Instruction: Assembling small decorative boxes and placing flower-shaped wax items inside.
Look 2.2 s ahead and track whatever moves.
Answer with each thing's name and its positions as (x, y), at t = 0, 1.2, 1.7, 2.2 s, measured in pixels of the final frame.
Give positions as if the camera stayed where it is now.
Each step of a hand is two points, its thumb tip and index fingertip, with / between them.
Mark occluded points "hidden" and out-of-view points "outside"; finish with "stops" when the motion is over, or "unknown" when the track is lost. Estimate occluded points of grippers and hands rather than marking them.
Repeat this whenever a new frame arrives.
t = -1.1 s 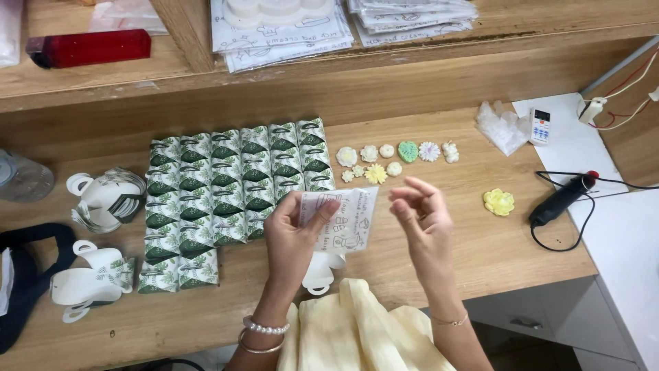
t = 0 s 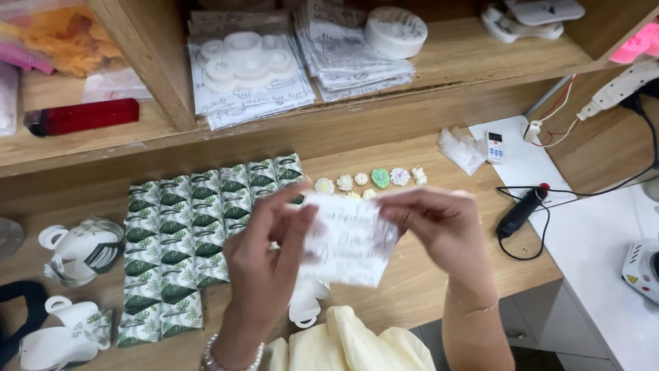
printed white paper packet: (347, 239) (371, 9) (344, 43) hidden
round white silicone mold: (395, 32) (388, 33) (404, 13) hidden
left hand: (309, 213)/(304, 192) (346, 28)/(351, 17) (339, 77)/(363, 60) (330, 190)/(338, 182)
right hand: (389, 210)/(383, 202) (400, 56)/(401, 35) (421, 25)/(423, 16) unknown

